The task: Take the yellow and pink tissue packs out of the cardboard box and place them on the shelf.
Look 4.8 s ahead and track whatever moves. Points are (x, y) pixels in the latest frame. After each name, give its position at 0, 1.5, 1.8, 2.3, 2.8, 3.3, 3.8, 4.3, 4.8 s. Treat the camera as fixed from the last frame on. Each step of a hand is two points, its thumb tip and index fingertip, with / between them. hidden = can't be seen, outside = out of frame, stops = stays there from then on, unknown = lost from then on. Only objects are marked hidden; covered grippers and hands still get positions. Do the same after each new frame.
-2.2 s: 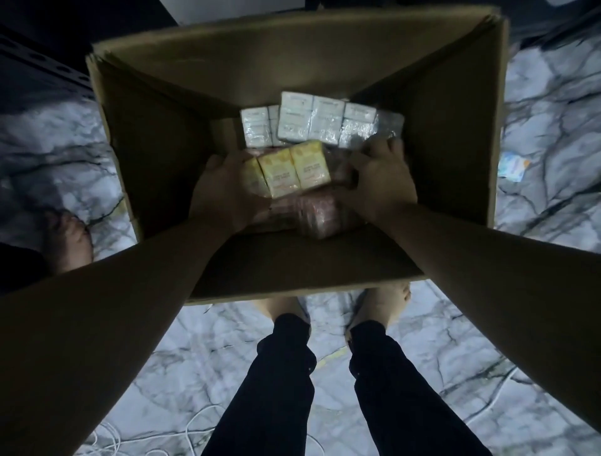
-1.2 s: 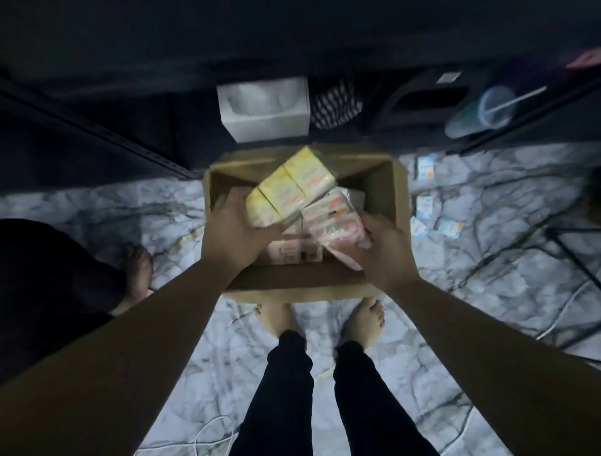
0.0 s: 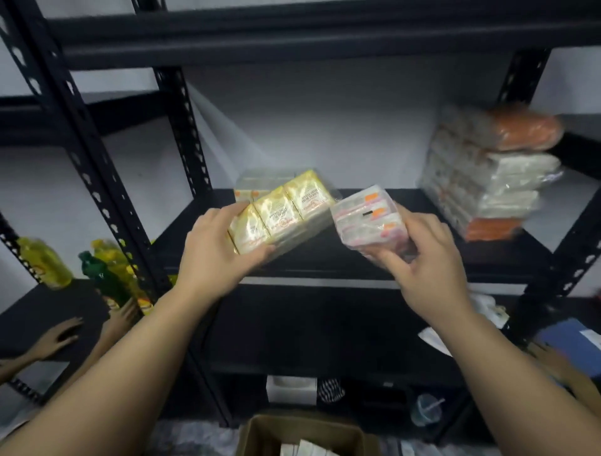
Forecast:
yellow tissue pack: (274, 216) (255, 222) (253, 222) (237, 241) (242, 237) (245, 226) (247, 218) (245, 225) (226, 230)
left hand: (272, 246)/(247, 204) (243, 232)/(237, 212) (242, 230)/(237, 212) (231, 225)/(238, 212) (224, 221)/(227, 208) (230, 217)/(220, 211) (233, 222)/(221, 205) (235, 221)/(231, 203) (220, 233)/(215, 218)
right hand: (372, 245)/(389, 202) (286, 221)/(287, 209) (284, 217)/(288, 208) (234, 219)/(241, 204) (240, 223)/(260, 203) (250, 209)/(266, 207) (260, 224)/(273, 206) (256, 233)/(270, 215) (248, 223)/(252, 205)

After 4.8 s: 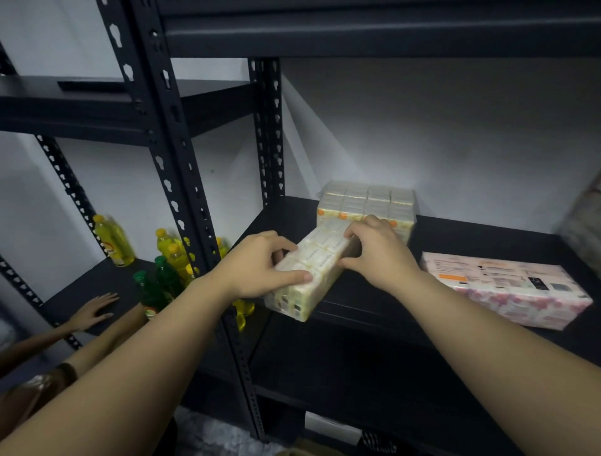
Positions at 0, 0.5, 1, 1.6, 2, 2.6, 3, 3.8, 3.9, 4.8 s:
yellow tissue pack: (313, 268) (309, 269) (327, 267) (346, 262) (367, 244) (369, 240) (360, 238) stops
pink tissue pack: (502, 291) (502, 291) (502, 291) (502, 291) (501, 293) (500, 294) (486, 294) (506, 294) (514, 289) (511, 258)
left hand: (309, 276)/(300, 250) (323, 244)/(323, 226) (307, 252)/(304, 230) (355, 271)/(335, 233) (379, 252)/(357, 223) (384, 247)/(362, 216) (470, 294)/(462, 260) (488, 282)/(485, 244) (497, 274)/(479, 222) (534, 245)/(514, 196)
right hand: (338, 261)/(345, 237) (300, 271)/(324, 253) (361, 255)/(391, 229) (390, 241)/(412, 234) (432, 257)/(442, 267) (440, 249)/(445, 247) (511, 278)/(512, 263) (546, 295)/(546, 273) (547, 289)/(552, 275) (563, 249)/(579, 222)

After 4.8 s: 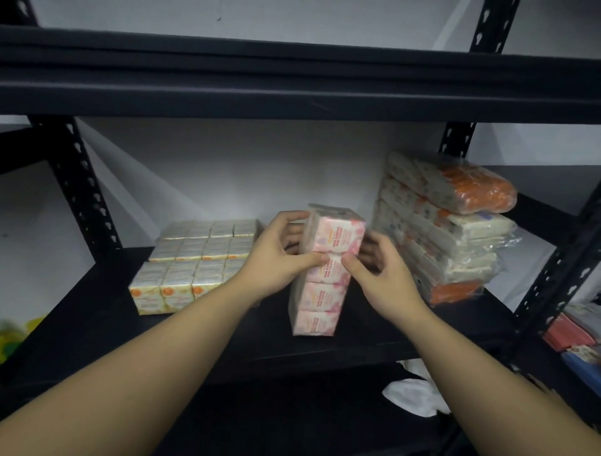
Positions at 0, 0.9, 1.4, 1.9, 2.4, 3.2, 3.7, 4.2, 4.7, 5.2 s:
pink tissue pack: (325, 271) (341, 299) (335, 308) (335, 311) (333, 292) (324, 284) (308, 254) (300, 236) stops
left hand: (326, 261)/(308, 220) (328, 307)/(323, 277) (324, 308)/(332, 290) (336, 280)/(345, 265) (312, 293)/(311, 268) (247, 296)/(239, 247) (247, 290)/(234, 243) (247, 288)/(235, 242) (247, 288)/(237, 243) (245, 292)/(232, 253)
right hand: (342, 260)/(354, 234) (368, 302)/(383, 288) (354, 282)/(354, 285) (309, 329)/(339, 293) (372, 290)/(386, 272) (298, 299)/(307, 256) (284, 262)/(295, 231) (279, 247)/(288, 221) (274, 249)/(287, 218) (283, 307)/(298, 286)

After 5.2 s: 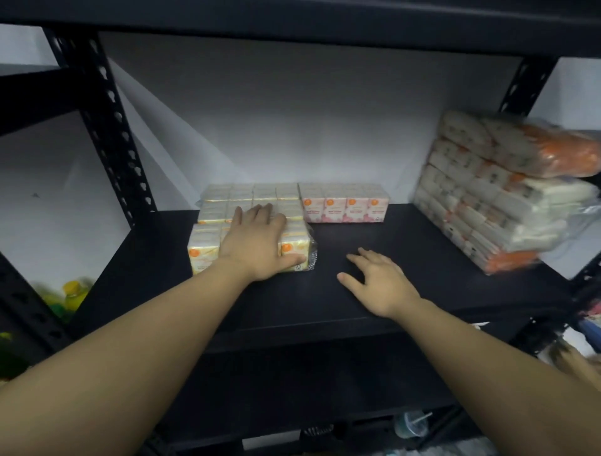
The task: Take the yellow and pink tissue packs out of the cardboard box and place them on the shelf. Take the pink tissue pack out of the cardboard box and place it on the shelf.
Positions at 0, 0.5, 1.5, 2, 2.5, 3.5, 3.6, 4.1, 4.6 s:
left hand: (303, 256)/(283, 217) (338, 325)/(307, 285) outside outside outside outside outside outside outside
right hand: (340, 272)/(349, 252) (372, 333)/(373, 293) outside outside outside outside outside outside outside

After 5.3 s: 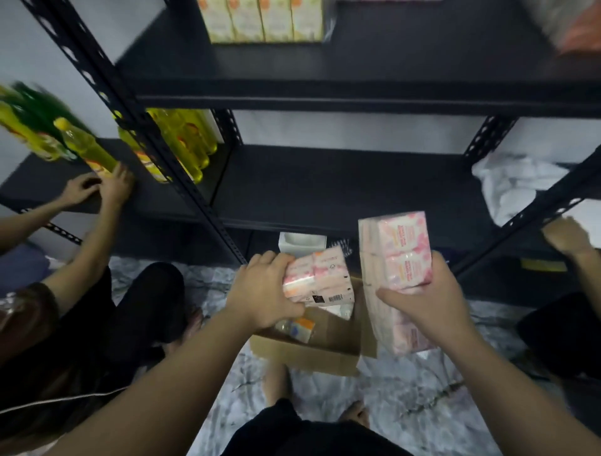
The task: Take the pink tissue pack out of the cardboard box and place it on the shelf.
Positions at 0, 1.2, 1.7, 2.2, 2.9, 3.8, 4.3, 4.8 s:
pink tissue pack: (399, 280) outside outside outside outside (438, 13) (439, 13) (449, 4)
pink tissue pack: (305, 280) (268, 19) (256, 19) stops
left hand: (304, 307)/(295, 263) (268, 46)/outside (292, 42)/outside outside outside outside outside outside
right hand: (378, 295)/(403, 263) (371, 34)/outside (368, 16)/outside (406, 31)/outside outside outside (437, 2)/outside (495, 2)/outside

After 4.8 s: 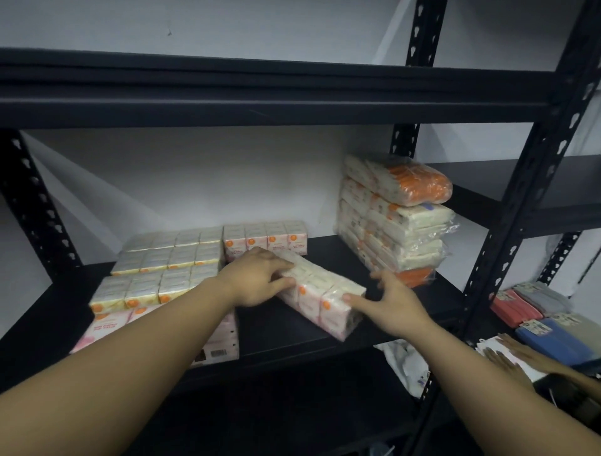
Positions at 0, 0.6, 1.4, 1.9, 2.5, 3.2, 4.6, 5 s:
pink tissue pack: (315, 292) (296, 282) (276, 263) (268, 254) stops
pink tissue pack: (158, 338) (158, 338) (155, 341) (158, 337) (270, 315) (297, 306) (277, 284) (272, 274)
left hand: (295, 278)/(293, 262) (262, 300)/(260, 283) (206, 315)/(204, 297) (209, 309)/(204, 297) (317, 295)/(300, 280) (280, 292)/(268, 272) (202, 308)/(185, 267) (205, 311)/(184, 268)
right hand: (343, 296)/(368, 273) (338, 258)/(347, 262) (250, 274)/(250, 250) (244, 264)/(244, 242) (325, 265)/(324, 267) (322, 282)/(327, 281) (259, 308)/(258, 258) (253, 297)/(255, 252)

